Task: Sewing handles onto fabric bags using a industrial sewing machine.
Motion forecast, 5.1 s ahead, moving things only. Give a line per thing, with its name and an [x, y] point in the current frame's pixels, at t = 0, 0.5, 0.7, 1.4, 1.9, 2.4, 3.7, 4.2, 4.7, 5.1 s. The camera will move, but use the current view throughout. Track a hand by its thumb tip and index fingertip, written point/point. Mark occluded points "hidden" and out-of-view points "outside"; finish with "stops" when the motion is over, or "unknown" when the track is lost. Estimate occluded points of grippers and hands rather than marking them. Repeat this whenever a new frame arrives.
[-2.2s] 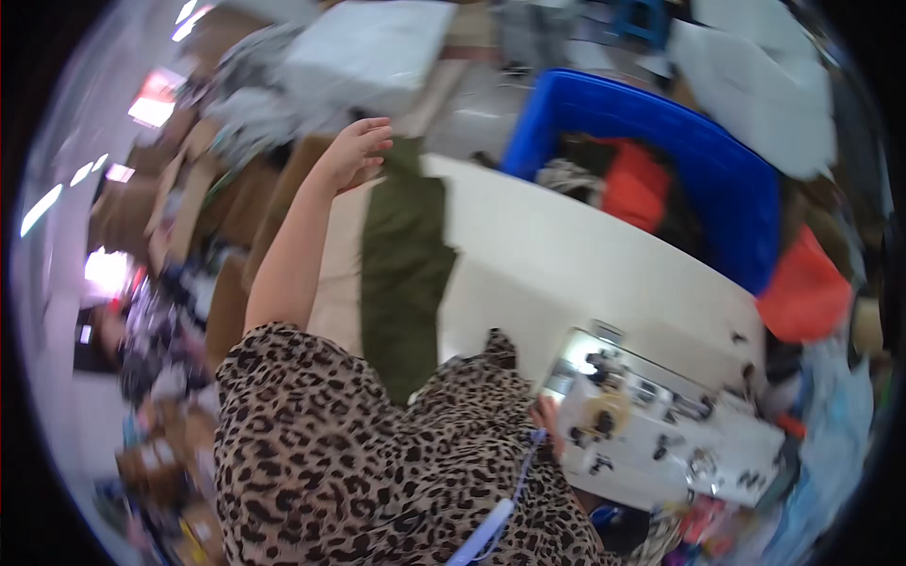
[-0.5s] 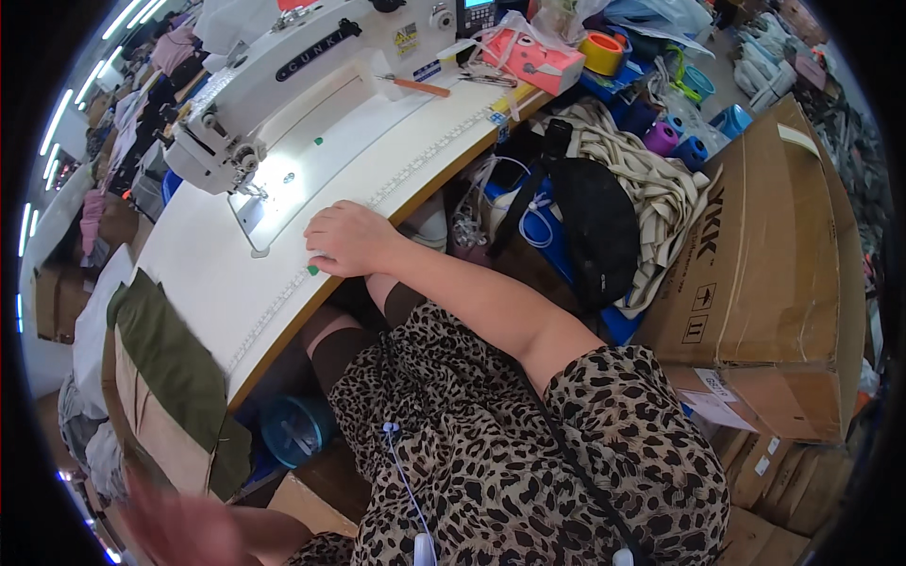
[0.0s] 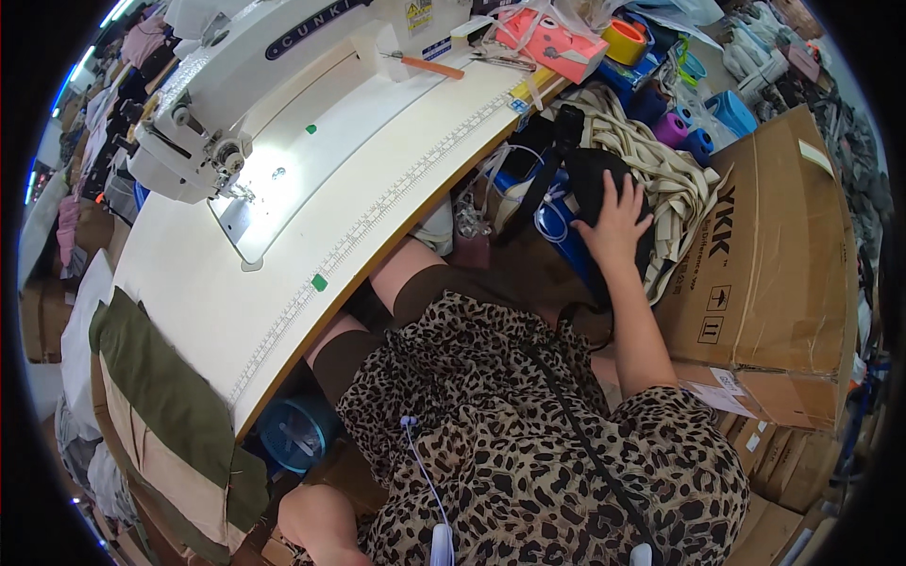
black waist bag: [606, 212] [654, 206] [662, 205] [657, 202] [648, 201] [602, 199] stops
left hand: outside outside outside [307, 459]/[299, 453] [274, 434]/[271, 422] [298, 403]/[298, 392] [470, 342]/[491, 341] [480, 377]/[491, 371] [477, 364]/[488, 351] [462, 382]/[475, 363]
right hand: [577, 220]/[606, 169] [671, 188]/[676, 172] [686, 185]/[689, 169] [673, 181]/[679, 169] [664, 175]/[671, 168] [601, 164]/[632, 146] outside outside outside [347, 548]/[356, 559]

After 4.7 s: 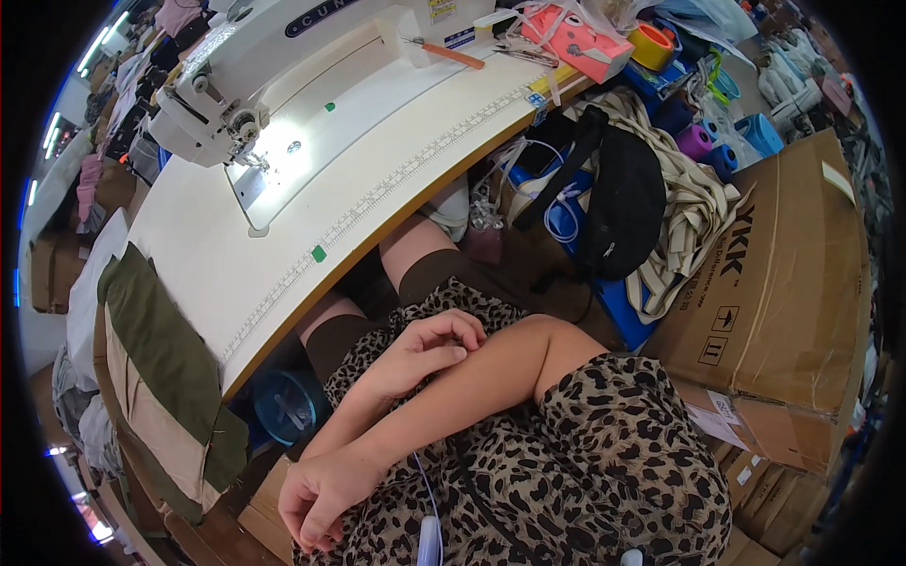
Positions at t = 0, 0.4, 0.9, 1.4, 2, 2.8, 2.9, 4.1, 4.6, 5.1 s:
green and beige fabric bag panel: [156, 382] [156, 382] [156, 382] [156, 382] [156, 382] [156, 382] [156, 382] [156, 382] [165, 403] [171, 399]
left hand: [463, 354]/[475, 343] [444, 371]/[461, 353] [445, 384]/[455, 362] [451, 355]/[459, 352] [458, 373]/[460, 353] [442, 366]/[457, 346] [444, 364]/[459, 340] [213, 464]/[190, 461] [231, 383]/[210, 370] [255, 378]/[239, 363]
right hand: [306, 540]/[310, 545] [303, 519]/[312, 532] [305, 511]/[312, 527] [295, 516]/[300, 533] [297, 500]/[300, 518] [290, 521]/[296, 539] [288, 523]/[294, 541] [365, 160]/[355, 151] [369, 171]/[356, 159] [369, 171]/[356, 158]

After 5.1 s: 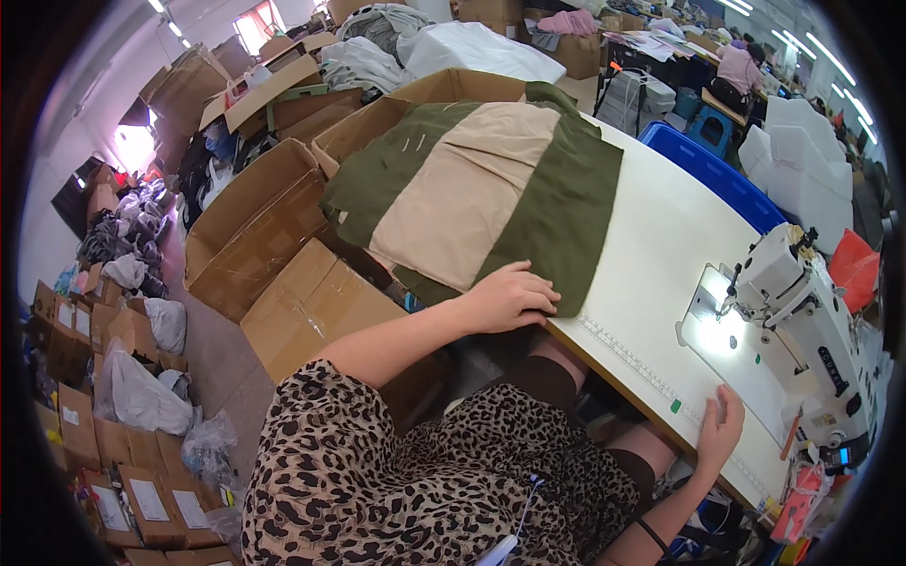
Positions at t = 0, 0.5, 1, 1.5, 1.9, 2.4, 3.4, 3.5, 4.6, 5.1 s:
green and beige fabric bag panel: [474, 198] [533, 255] [579, 291] [581, 295] [573, 276] [572, 274] [496, 196] [498, 185] [558, 213] [558, 213]
left hand: [539, 327]/[551, 309] [597, 408]/[611, 400] [602, 347]/[621, 300] [600, 330]/[615, 280] [626, 320]/[644, 283] [619, 315]/[638, 280] [548, 239]/[566, 207] [542, 234]/[561, 202] [646, 542]/[660, 538] outside/[676, 549]
right hand: [715, 405]/[723, 391] [715, 404]/[722, 387] [646, 408]/[664, 380] [643, 395]/[662, 372] [694, 450]/[699, 445] [735, 536]/[738, 531] outside outside outside outside

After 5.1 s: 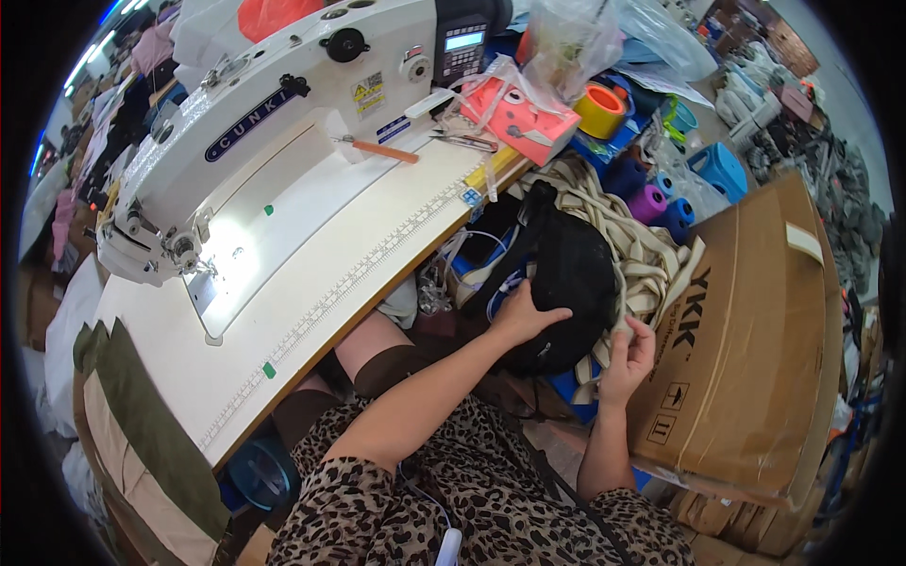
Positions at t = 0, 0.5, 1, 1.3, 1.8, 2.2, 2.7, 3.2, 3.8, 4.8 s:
black waist bag: [569, 290] [587, 283] [502, 323] [470, 341] [472, 350] [456, 346] [515, 387] [247, 533] outside outside
black glasses case: hidden [538, 204] [538, 204] [534, 204] [442, 141] stops
left hand: [568, 313]/[529, 281] [583, 329]/[553, 282] [472, 387]/[447, 319] [446, 408]/[419, 344] [455, 418]/[433, 359] [456, 407]/[428, 350] [529, 417]/[509, 355] [361, 538]/[250, 487] outside outside/[291, 565]
right hand: [617, 332]/[623, 319] [648, 337]/[656, 326] [565, 247]/[575, 229] [532, 230]/[540, 218] [467, 171]/[459, 152] [548, 264]/[546, 241] [553, 330]/[530, 306] [479, 425]/[431, 376] [436, 541]/[363, 491] [505, 556]/outside

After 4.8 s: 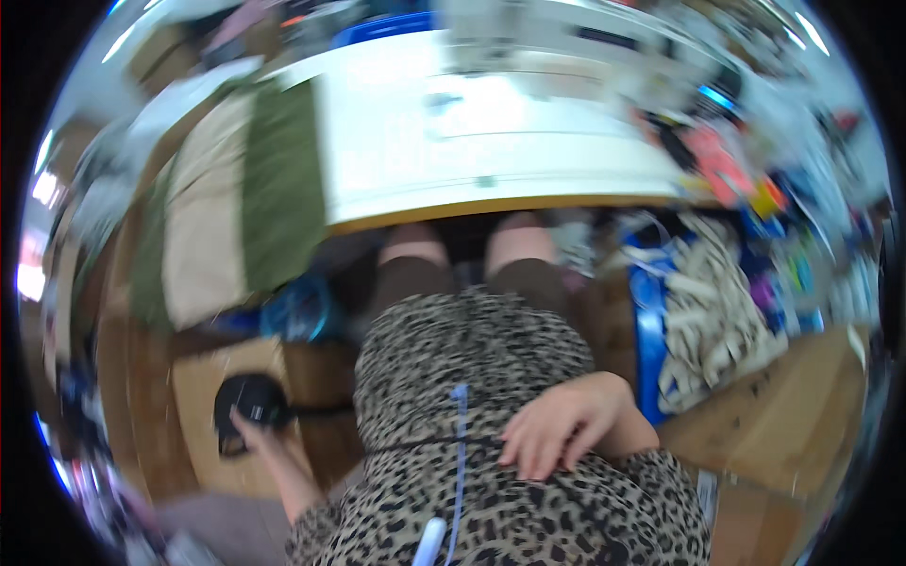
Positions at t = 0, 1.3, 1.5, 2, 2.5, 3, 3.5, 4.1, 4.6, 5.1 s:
bunch of beige handle straps: hidden [582, 285] [550, 294] [528, 299] [540, 302] [551, 304] [599, 303] [578, 314] [593, 306] [581, 294]
left hand: [233, 404]/[247, 402] [602, 262]/[610, 277] [577, 273]/[582, 283] [552, 288]/[557, 296] unknown
right hand: [574, 469]/[543, 478] [631, 300]/[643, 286] [735, 298]/[741, 294] [743, 298]/[742, 295] [804, 301]/[817, 302] [707, 314]/[726, 305] [615, 334]/[614, 313] [727, 304]/[726, 295] [632, 318]/[639, 315] [679, 306]/[686, 302]

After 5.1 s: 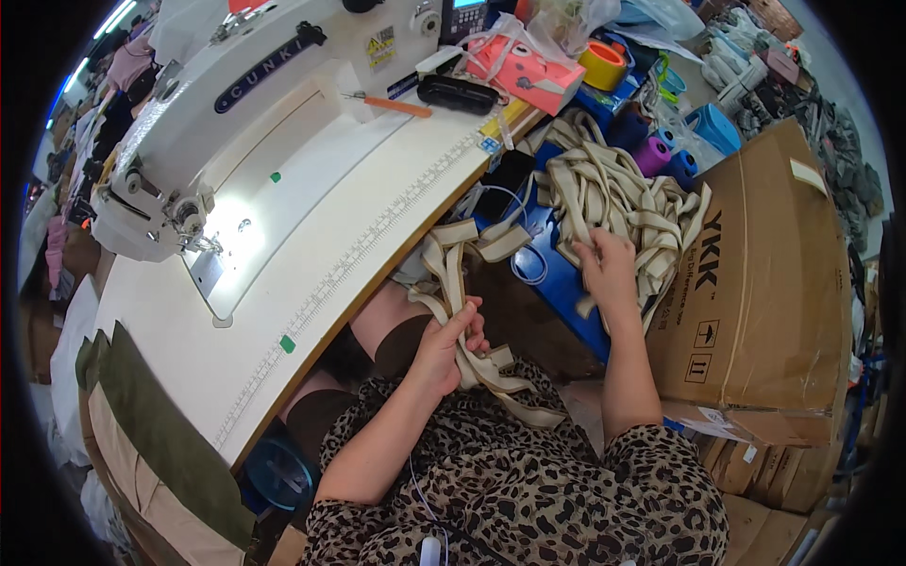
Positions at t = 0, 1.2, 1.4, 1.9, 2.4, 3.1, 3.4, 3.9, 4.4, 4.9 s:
bunch of beige handle straps: [462, 340] [451, 353] [455, 348] [464, 341] [475, 332] [485, 339] [479, 342] [479, 331] stops
left hand: [471, 304]/[477, 300] [452, 316]/[460, 321] [458, 315]/[468, 317] [466, 305]/[473, 303] [483, 308]/[491, 298] [492, 311]/[507, 295] [490, 330]/[499, 313] [494, 316]/[504, 308] [482, 315]/[490, 314] [484, 309]/[493, 303]
right hand: [573, 254]/[578, 244] [583, 137]/[583, 131] [609, 141]/[606, 129] [550, 255]/[556, 241] [618, 199]/[617, 208] [546, 388]/[553, 382] [556, 237]/[570, 224] [589, 233]/[589, 209] [580, 226]/[594, 215] [648, 198]/[660, 185]

